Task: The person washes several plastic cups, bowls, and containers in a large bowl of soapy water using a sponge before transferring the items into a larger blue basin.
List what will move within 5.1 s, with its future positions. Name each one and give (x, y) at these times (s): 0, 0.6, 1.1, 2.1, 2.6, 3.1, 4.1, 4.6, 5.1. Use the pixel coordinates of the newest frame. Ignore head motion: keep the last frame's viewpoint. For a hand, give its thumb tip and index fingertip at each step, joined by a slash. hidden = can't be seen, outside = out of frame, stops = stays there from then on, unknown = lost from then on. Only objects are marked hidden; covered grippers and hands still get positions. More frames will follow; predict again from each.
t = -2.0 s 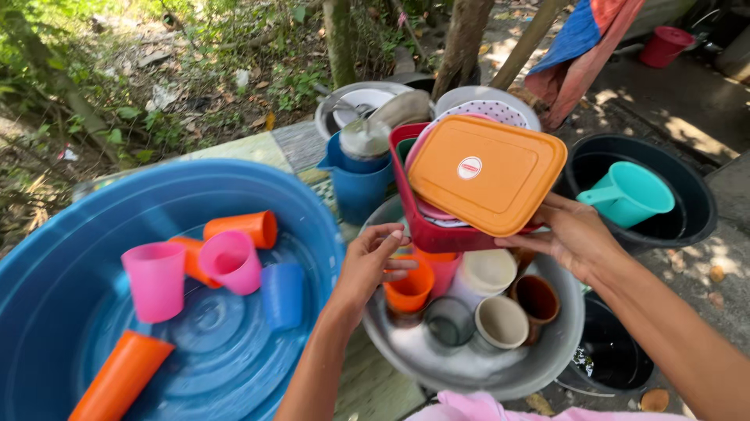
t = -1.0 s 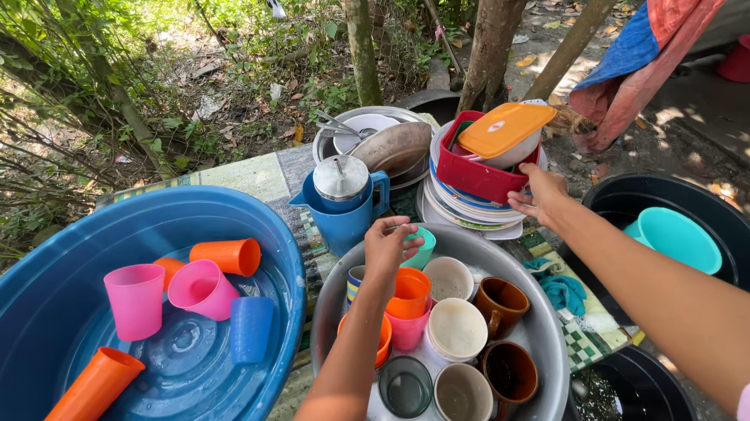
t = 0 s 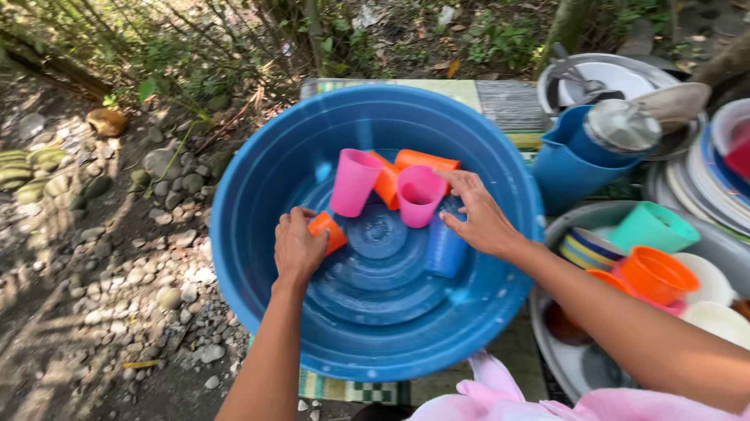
tall orange plastic cup: (323, 236) (351, 251) (345, 228) (369, 261) (350, 252) (414, 261) (640, 288) (651, 289) (651, 289)
short orange plastic cup: (384, 179) (384, 179) (384, 179) (379, 228) (363, 223) (451, 240) (661, 268) (665, 274) (665, 274)
tall orange plastic cup: (427, 163) (427, 163) (427, 163) (426, 174) (391, 190) (468, 234) (682, 250) (682, 259) (682, 259)
pink plastic cup: (420, 195) (420, 195) (420, 195) (420, 195) (420, 195) (420, 195) (420, 195) (420, 195) (446, 206)
blue plastic cup: (445, 246) (445, 246) (445, 246) (445, 246) (445, 246) (445, 246) (430, 258) (347, 275) (338, 275)
left hand: (326, 232)/(309, 215) (362, 248)/(320, 193) (353, 240)/(330, 187) (378, 261)/(352, 207) (363, 255)/(339, 207) (400, 197)/(412, 209) (442, 287)/(410, 230) (344, 262)/(351, 266) (329, 256)/(339, 269)
right hand: (443, 216)/(438, 172) (410, 209)/(436, 172) (375, 214)/(373, 209) (437, 185)/(438, 175) (412, 194)/(412, 189) (447, 248)/(451, 239) (668, 294)/(690, 258) (465, 282)/(460, 269) (418, 252)/(421, 198)

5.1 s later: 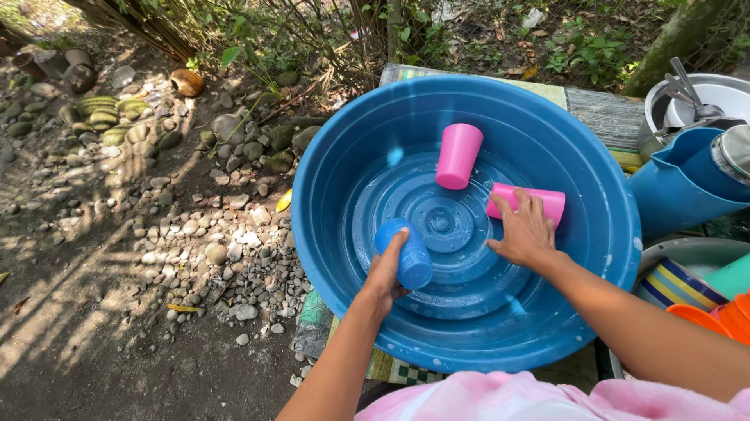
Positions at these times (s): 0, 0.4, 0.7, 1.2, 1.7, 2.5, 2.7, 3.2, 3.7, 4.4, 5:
pink plastic cup: (526, 205) (511, 232) (480, 284) (465, 233) (409, 233) (390, 219) (388, 221) (444, 231) (648, 247) outside outside
pink plastic cup: (458, 156) (458, 156) (458, 156) (458, 156) (458, 156) (447, 154) (445, 183) (487, 269) (682, 291) outside outside
blue plastic cup: (404, 253) (409, 253) (386, 246) hidden hidden hidden hidden (417, 209) (618, 228) outside outside
left hand: (404, 231)/(403, 248) (411, 235)/(401, 246) (385, 229)/(352, 258) (430, 216)/(428, 226) (405, 211)/(377, 229) (377, 203)/(363, 225) (379, 205)/(348, 229) (447, 225)/(420, 195) (701, 280)/(638, 204) outside outside
right hand: (486, 246)/(498, 194) (497, 261)/(508, 215) (461, 305)/(456, 260) (459, 248)/(485, 231) (472, 236)/(474, 215) (438, 181)/(460, 118) (456, 214)/(468, 146) (492, 308)/(497, 246) (663, 316)/outside outside outside

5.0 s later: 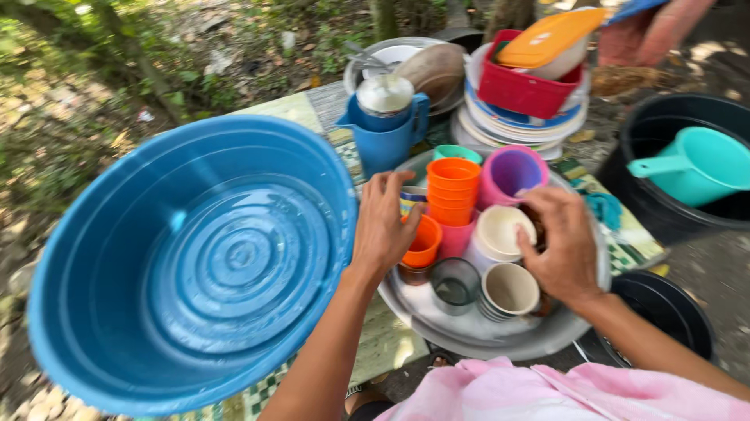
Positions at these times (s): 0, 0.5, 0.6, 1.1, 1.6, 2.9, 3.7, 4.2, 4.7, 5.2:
large blue plastic basin: (199, 264) (197, 264) (197, 268) (227, 256) (203, 258) stops
teal cloth: (604, 208) (604, 208) (604, 208) (604, 208) (604, 208) (575, 207) (588, 217) (608, 167) (421, 159) (233, 251)
left hand: (419, 209)/(407, 176) (358, 278)/(334, 229) (340, 303)/(327, 246) (275, 374)/(278, 347) (303, 245)/(308, 253) (565, 187)/(567, 187) (568, 174)/(571, 175) (536, 170)/(540, 167) (349, 184)/(380, 177) (224, 243)/(250, 232)
right hand: (519, 229)/(527, 196) (482, 219)/(487, 192) (436, 234)/(433, 209) (331, 325)/(314, 319) (338, 300)/(317, 294) (604, 234)/(558, 190) (601, 229)/(593, 198) (598, 162)/(613, 150) (429, 134)/(430, 93) (175, 258)/(197, 255)

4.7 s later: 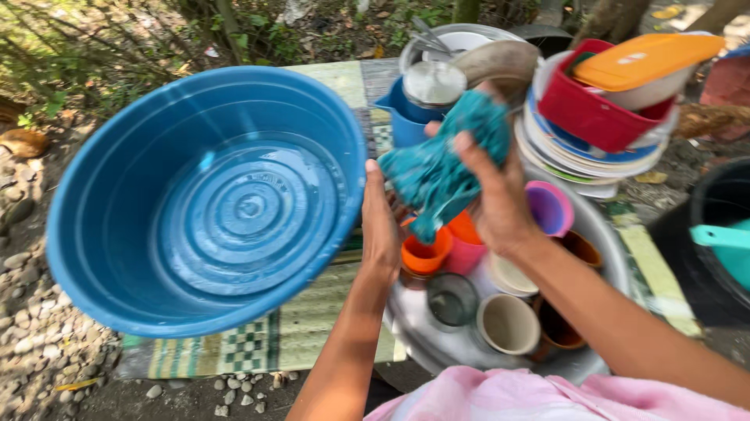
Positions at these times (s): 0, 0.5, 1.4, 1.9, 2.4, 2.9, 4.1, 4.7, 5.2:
large blue plastic basin: (209, 201) (209, 201) (209, 201) (209, 201) (209, 201) (210, 199) (210, 162) (218, 172) (221, 176)
teal cloth: (448, 164) (183, 204) (181, 233) (206, 258) (189, 264) (202, 230) (283, 191) (265, 180) (282, 190)
left hand: (369, 168)/(405, 169) (239, 191)/(266, 187) (190, 204)/(205, 209) (246, 211)/(276, 209) (272, 266)/(235, 238) (249, 216)/(211, 189) (323, 270)/(343, 249) (286, 180)/(282, 157) (293, 267)/(318, 233)
right hand: (462, 140)/(479, 94) (185, 195)/(205, 198) (240, 238)/(234, 212) (197, 193)/(219, 205) (317, 230)/(319, 191) (344, 232)/(346, 202) (344, 231)/(358, 187) (348, 238)/(351, 217) (350, 241)/(351, 226)

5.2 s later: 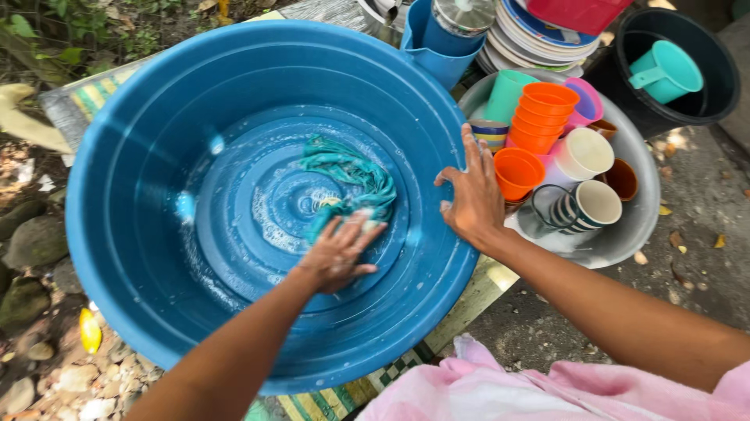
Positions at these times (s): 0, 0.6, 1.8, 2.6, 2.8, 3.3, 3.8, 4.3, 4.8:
large blue plastic basin: (273, 205) (280, 211) (298, 195) (313, 192) (265, 192) (294, 219) (272, 197) (292, 234) (287, 230)
teal cloth: (349, 187) (276, 194) (336, 292) (231, 319) (314, 310) (350, 277) (381, 247) (407, 244) (373, 300)
left hand: (378, 266)/(380, 218) (335, 250)/(303, 216) (125, 277)/(64, 275) (173, 320)/(155, 329) (72, 306)/(50, 313) (297, 325)/(286, 315) (241, 296)/(221, 295) outside/(266, 380) (394, 388)/(375, 324)
right hand: (447, 203)/(443, 187) (430, 202)/(426, 164) (385, 290)/(342, 309) (235, 339)/(227, 320) (332, 323)/(323, 303) (307, 335)/(307, 324) (372, 262)/(375, 231) (409, 253)/(406, 224) (369, 312)/(375, 293)

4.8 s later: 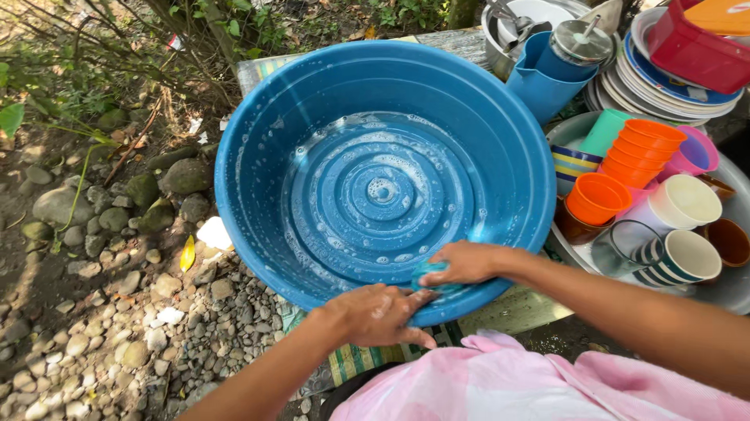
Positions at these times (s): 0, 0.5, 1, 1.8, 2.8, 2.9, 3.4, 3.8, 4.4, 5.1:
large blue plastic basin: (384, 184) (391, 192) (408, 189) (411, 188) (413, 188) (414, 186) (412, 190) (403, 197) stops
teal cloth: (431, 277) (472, 155) (464, 167) (303, 139) (332, 126) (302, 158) (366, 271) (477, 138) (453, 283) (451, 163)
left hand: (430, 339)/(428, 290) (356, 265)/(336, 213) (364, 239)/(305, 178) (360, 250)/(312, 197) (361, 247)/(299, 194) (355, 231)/(298, 199) (353, 200)/(331, 175) (371, 242)/(337, 175) (371, 243)/(334, 178) (367, 240)/(302, 195)
right hand: (425, 283)/(433, 275) (477, 183)/(484, 160) (452, 171)/(466, 140) (296, 158)/(280, 165) (331, 159)/(341, 107) (314, 187)/(298, 144) (387, 300)/(369, 279) (494, 154)/(467, 141) (452, 281)/(437, 285) (462, 166)/(451, 156)

